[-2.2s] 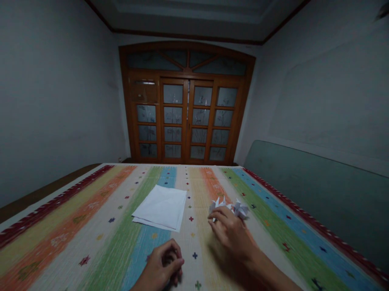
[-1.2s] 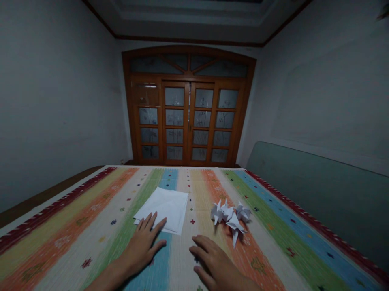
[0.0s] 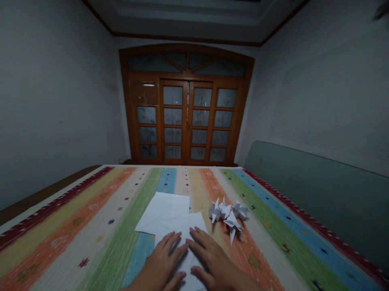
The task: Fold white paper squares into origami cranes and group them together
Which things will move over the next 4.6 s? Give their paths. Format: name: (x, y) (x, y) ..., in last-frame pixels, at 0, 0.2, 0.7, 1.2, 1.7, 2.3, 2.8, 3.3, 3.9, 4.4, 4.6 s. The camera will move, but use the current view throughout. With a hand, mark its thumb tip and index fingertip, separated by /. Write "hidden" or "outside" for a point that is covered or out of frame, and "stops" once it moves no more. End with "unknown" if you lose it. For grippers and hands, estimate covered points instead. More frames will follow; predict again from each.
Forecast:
white paper square for folding: (183, 245) (183, 247) (182, 249) (183, 250) (186, 251) (187, 250) (187, 251) (189, 250) (187, 248) (183, 235) (184, 235)
left hand: (181, 277)/(190, 248) (181, 280)/(188, 241) (172, 255)/(178, 230) (167, 254)/(173, 233) (154, 260)/(171, 246) (157, 254)/(170, 245) (162, 263)/(173, 241) (156, 262)/(174, 239) (161, 255)/(172, 248) (164, 242)/(166, 242) (160, 243)/(161, 213)
right hand: (195, 272)/(187, 242) (193, 275)/(185, 241) (194, 266)/(189, 235) (197, 256)/(193, 233) (216, 243)/(200, 237) (211, 242)/(201, 237) (208, 244)/(200, 244) (207, 236)/(205, 241) (211, 250)/(201, 242) (207, 242)/(204, 251) (205, 242)/(207, 251)

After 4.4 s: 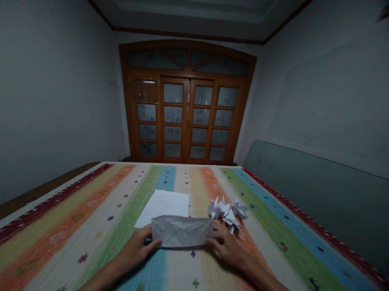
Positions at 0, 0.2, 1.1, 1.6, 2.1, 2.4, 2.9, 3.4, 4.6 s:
left hand: (163, 239)/(165, 239) (159, 240)/(161, 211) (163, 254)/(170, 245) (168, 263)/(178, 235) (166, 255)/(172, 227) (162, 253)/(170, 231) (167, 242)/(173, 235) (166, 237)/(174, 221) (173, 250)/(182, 232)
right hand: (205, 239)/(203, 248) (204, 239)/(206, 248) (207, 238)/(204, 238) (190, 261)/(186, 234) (194, 255)/(194, 226) (196, 253)/(193, 228) (196, 260)/(190, 235) (197, 259)/(191, 236) unknown

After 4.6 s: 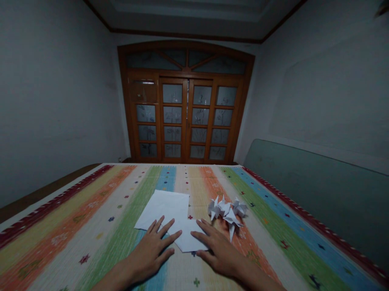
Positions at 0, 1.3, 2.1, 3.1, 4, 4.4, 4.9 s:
white paper square for folding: (186, 236) (185, 236) (187, 234) (185, 236) (180, 236) (180, 238) (180, 241)
left hand: (173, 250)/(182, 231) (169, 248)/(178, 234) (165, 237)/(175, 234) (169, 245)/(174, 238) (170, 251)/(181, 233) (172, 255)/(182, 232) (170, 260)/(179, 230)

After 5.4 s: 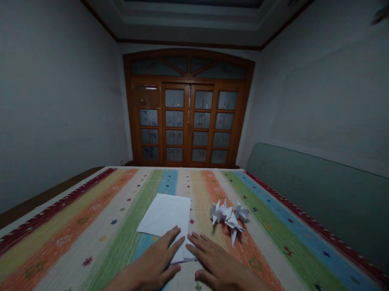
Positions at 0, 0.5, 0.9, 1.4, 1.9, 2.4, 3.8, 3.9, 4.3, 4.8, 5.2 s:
white paper square for folding: (184, 247) (184, 248) (185, 247) (186, 247) (186, 248) (185, 250) (181, 269) (181, 271) (183, 269) (183, 266) (180, 266)
left hand: (176, 270)/(187, 239) (179, 269)/(186, 237) (178, 265)/(186, 238) (177, 260)/(187, 239) (174, 260)/(187, 246) (168, 256)/(184, 240) outside/(185, 248) (174, 290)/(185, 247) (179, 280)/(189, 245) (178, 286)/(188, 242) (171, 251)/(177, 238)
right hand: (195, 282)/(186, 246) (193, 279)/(186, 243) (197, 265)/(188, 244) (197, 257)/(190, 245) (196, 267)/(186, 252) (196, 268)/(187, 245) (193, 283)/(181, 258) (193, 285)/(181, 257) (193, 290)/(180, 266) outside outside

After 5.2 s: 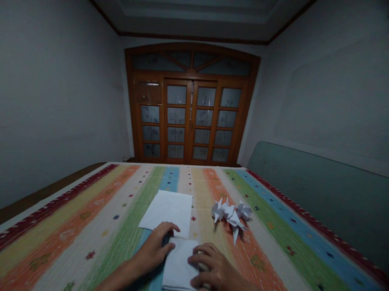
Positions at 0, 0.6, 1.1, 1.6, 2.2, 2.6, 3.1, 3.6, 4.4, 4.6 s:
white paper square for folding: (181, 262) (186, 248) (189, 245) (190, 243) (186, 245) stops
left hand: (172, 247)/(179, 235) (175, 235)/(169, 234) (175, 236)/(171, 239) (172, 235)/(170, 239) (167, 240)/(170, 238) (168, 242)/(171, 240) (169, 243)/(171, 242) (170, 243)/(172, 243) (169, 245)/(175, 247) (170, 247)/(176, 250)
right hand: outside/(189, 289) (202, 247)/(199, 242) (205, 236)/(204, 235) (210, 238)/(207, 240) (209, 245)/(202, 248) (210, 244)/(202, 249) (209, 246)/(202, 248) (209, 244)/(202, 248) (208, 250)/(197, 251) (206, 251)/(194, 252)

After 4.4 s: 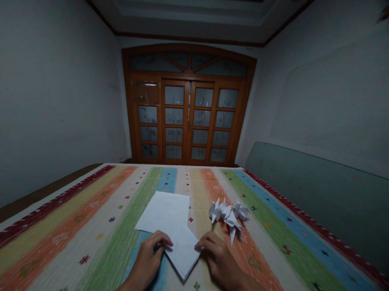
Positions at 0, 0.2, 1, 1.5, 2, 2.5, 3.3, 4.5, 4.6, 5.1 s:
white paper square for folding: (184, 251) (183, 250) (185, 251) (185, 250) (185, 250) (186, 256) (184, 265) (186, 260) stops
left hand: (166, 247)/(172, 249) (167, 250)/(173, 253) (180, 281)/(182, 262) (175, 277)/(184, 261) (178, 273)/(184, 259) (168, 275)/(186, 258) (164, 271)/(186, 253) (173, 248)/(177, 245) (173, 246)/(174, 248) (175, 245)/(171, 253)
right hand: (205, 251)/(194, 253) (203, 252)/(191, 254) (200, 260)/(190, 254) (198, 260)/(191, 259) (199, 256)/(194, 262) (196, 275)/(191, 268) outside/(186, 261) (201, 251)/(194, 234) (200, 248)/(194, 235) (199, 246)/(199, 246)

